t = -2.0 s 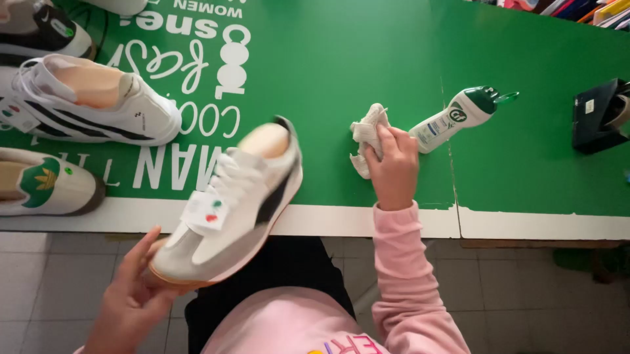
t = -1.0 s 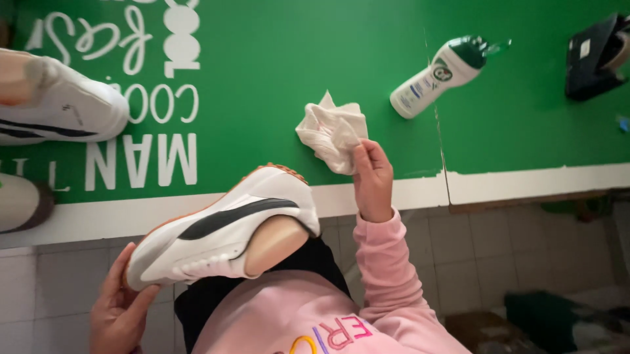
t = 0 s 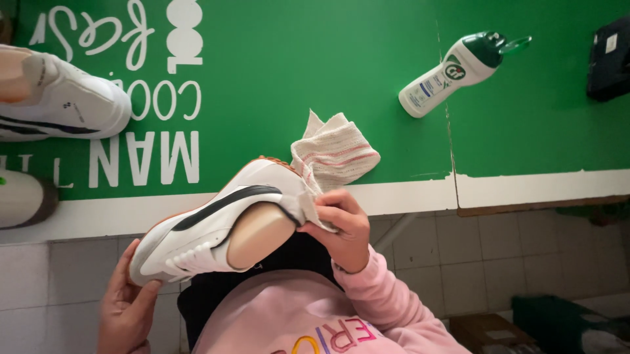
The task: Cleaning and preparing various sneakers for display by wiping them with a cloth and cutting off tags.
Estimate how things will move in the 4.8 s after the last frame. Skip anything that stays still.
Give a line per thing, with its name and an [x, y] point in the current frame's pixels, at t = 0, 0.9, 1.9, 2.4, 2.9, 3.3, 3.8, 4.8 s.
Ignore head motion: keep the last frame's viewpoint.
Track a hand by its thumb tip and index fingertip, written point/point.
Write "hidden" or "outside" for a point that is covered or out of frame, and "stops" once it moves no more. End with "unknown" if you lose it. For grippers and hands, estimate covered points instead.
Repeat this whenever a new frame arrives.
white Puma sneaker with grey toe and gum sole: [219, 224] [188, 270] outside [112, 337] [127, 319] [156, 288] [173, 270] [218, 228]
off-white cleaning cloth: [330, 157] [338, 137] [263, 179] [272, 168] [275, 161] [274, 164] [306, 144] [326, 137]
left hand: [158, 282]/[139, 245] [184, 286]/[159, 248] [191, 288]/[136, 232] [191, 286]/[141, 234] [186, 289]/[134, 236] [185, 286]/[132, 232] [179, 282]/[129, 227] [165, 263]/[122, 204]
right hand: [299, 228]/[309, 212] [364, 120]/[358, 111] [231, 228]/[187, 251] [242, 216]/[214, 231] [270, 199]/[246, 213] [303, 191]/[270, 202] [366, 166]/[338, 174] [380, 143]/[367, 120]

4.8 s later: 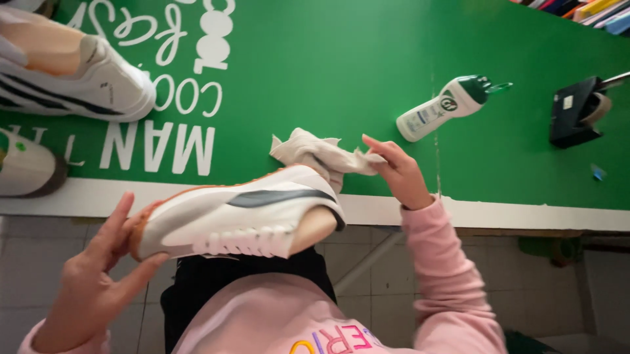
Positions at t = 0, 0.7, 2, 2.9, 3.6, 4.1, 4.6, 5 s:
white Puma sneaker with grey toe and gum sole: [239, 216] [254, 87] outside stops
off-white cleaning cloth: [323, 155] [318, 158] [313, 161] [372, 165] [366, 160] stops
white Adidas running shoe with black stripes: [64, 74] [64, 74] [64, 74] [64, 74] [53, 48] [102, 71] [187, 111] [247, 168]
left hand: [160, 259]/[127, 195] [156, 147]/[169, 131] [188, 53]/[173, 49] [3, 103]/outside [3, 60]/outside [66, 86]/[59, 22] [184, 130]/[185, 66] [218, 227]/[182, 118]
right hand: [371, 166]/[362, 144] [367, 154]/[361, 148] [365, 158]/[362, 154] [397, 160]/[388, 153] [379, 160]/[372, 153] [376, 162]/[370, 154] [380, 166]/[374, 158] [378, 167]/[373, 167]

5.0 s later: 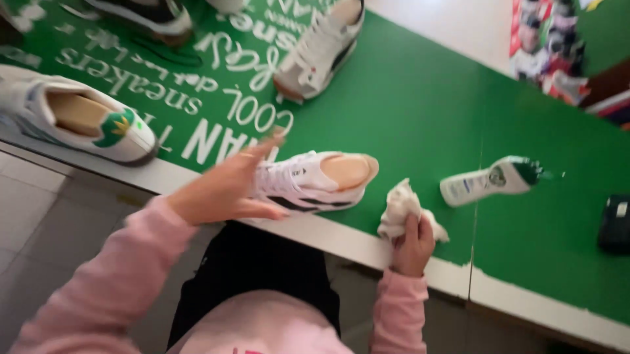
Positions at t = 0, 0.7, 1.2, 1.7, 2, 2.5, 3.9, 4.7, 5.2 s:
off-white cleaning cloth: [404, 211] [407, 215] [400, 214] [399, 223] [401, 220] [400, 223] [380, 222] [374, 229] [372, 221]
white Adidas running shoe with black stripes: [307, 184] [297, 195] [297, 203] [252, 222] [246, 221] [250, 225] [269, 222] [277, 225] [292, 222]
left hand: [281, 220]/[281, 131] [228, 231]/[242, 184] [230, 220]/[247, 209] [199, 277]/[196, 222] [189, 277]/[188, 220] [183, 281]/[185, 223] [220, 278]/[209, 222] [232, 282]/[221, 226] [268, 281]/[244, 226]
right hand: [414, 216]/[409, 215] [423, 220]/[419, 211] [402, 220]/[405, 209] [358, 223]/[361, 215] [350, 221]/[352, 205] [335, 233]/[330, 220] [321, 256]/[312, 240] [325, 266]/[314, 252] [338, 261]/[333, 244]

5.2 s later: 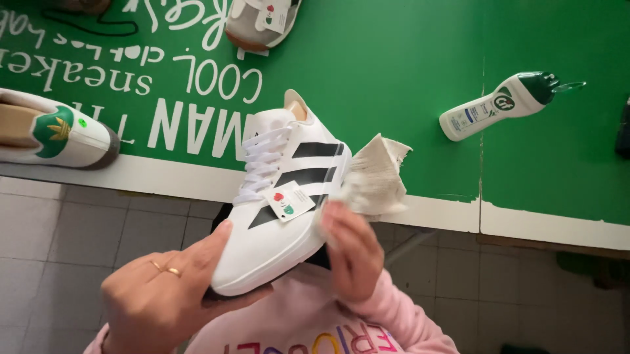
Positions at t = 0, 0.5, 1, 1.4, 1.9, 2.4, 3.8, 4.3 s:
off-white cleaning cloth: [372, 179] [359, 198] [365, 185] [365, 186] [341, 207] [358, 188] [363, 196] [365, 195]
left hand: [264, 271]/[220, 222] [276, 278]/[236, 225] [249, 283]/[217, 230] [240, 278]/[207, 223] [242, 278]/[207, 225] [270, 261]/[220, 202] [284, 264]/[231, 210] [285, 269]/[234, 215]
right hand: [341, 229]/[331, 213] [300, 272]/[296, 267] [346, 187]/[342, 166] [352, 190]/[343, 162] [356, 165]/[350, 141] [351, 206]/[345, 180] [318, 236]/[310, 229] [317, 232]/[315, 225]

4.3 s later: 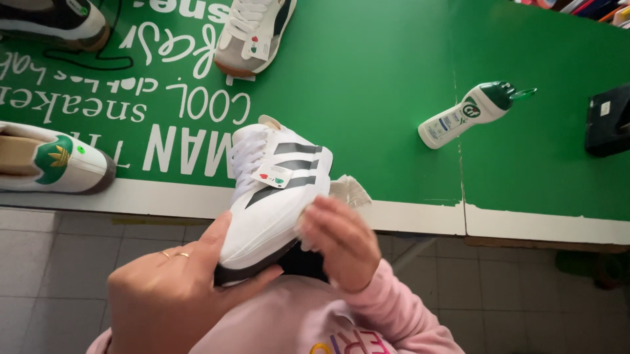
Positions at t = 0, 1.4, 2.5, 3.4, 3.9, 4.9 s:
off-white cleaning cloth: [345, 195] [349, 199] [339, 218] [346, 224] [344, 217] [340, 216]
white Adidas running shoe with black stripes: [274, 195] [270, 211] [277, 190] [309, 145] [304, 133] [293, 137]
left hand: [275, 264]/[228, 213] [239, 288]/[215, 237] [223, 263]/[203, 210] [266, 199]/[271, 168] [338, 197]/[316, 118] [330, 190]/[299, 146]
right hand: [304, 232]/[301, 224] [331, 208]/[323, 198] [363, 175]/[357, 157] [365, 172]/[360, 163] [381, 160]/[367, 150] [343, 178]/[335, 156]

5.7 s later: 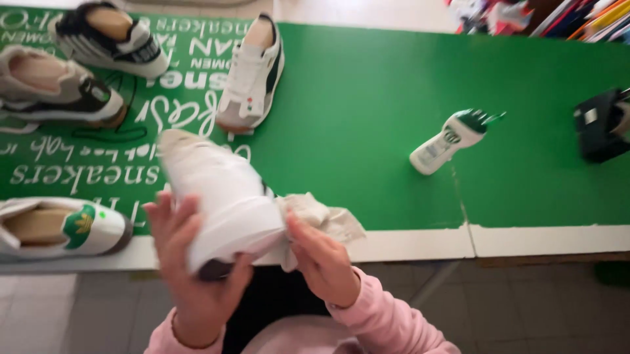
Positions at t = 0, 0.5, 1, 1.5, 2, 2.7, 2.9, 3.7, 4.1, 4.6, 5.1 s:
off-white cleaning cloth: [320, 218] [319, 221] [312, 216] [309, 214] [301, 215] [295, 229] [301, 224] [311, 223] [309, 220] [307, 228] [346, 191]
white Adidas running shoe with black stripes: [224, 205] [184, 259] [188, 289] [175, 302] [183, 284] [199, 281] [197, 283] [181, 297] [178, 297] [152, 297] [148, 303]
left hand: [254, 249]/[202, 220] [184, 308]/[117, 303] [171, 352]/[164, 347] outside [164, 332]/[138, 340] [199, 322]/[174, 325] [206, 331]/[164, 334] [146, 347]/outside outside [179, 315]/[155, 307] outside
right hand: [301, 242]/[296, 217] [358, 206]/[350, 197] [293, 248]/[282, 240] [296, 239]/[279, 226] [278, 258]/[260, 250] [269, 309]/[251, 304] [263, 280]/[256, 271] [298, 225]/[286, 210] [303, 234]/[286, 217] [343, 204]/[337, 191] [356, 203]/[352, 190]

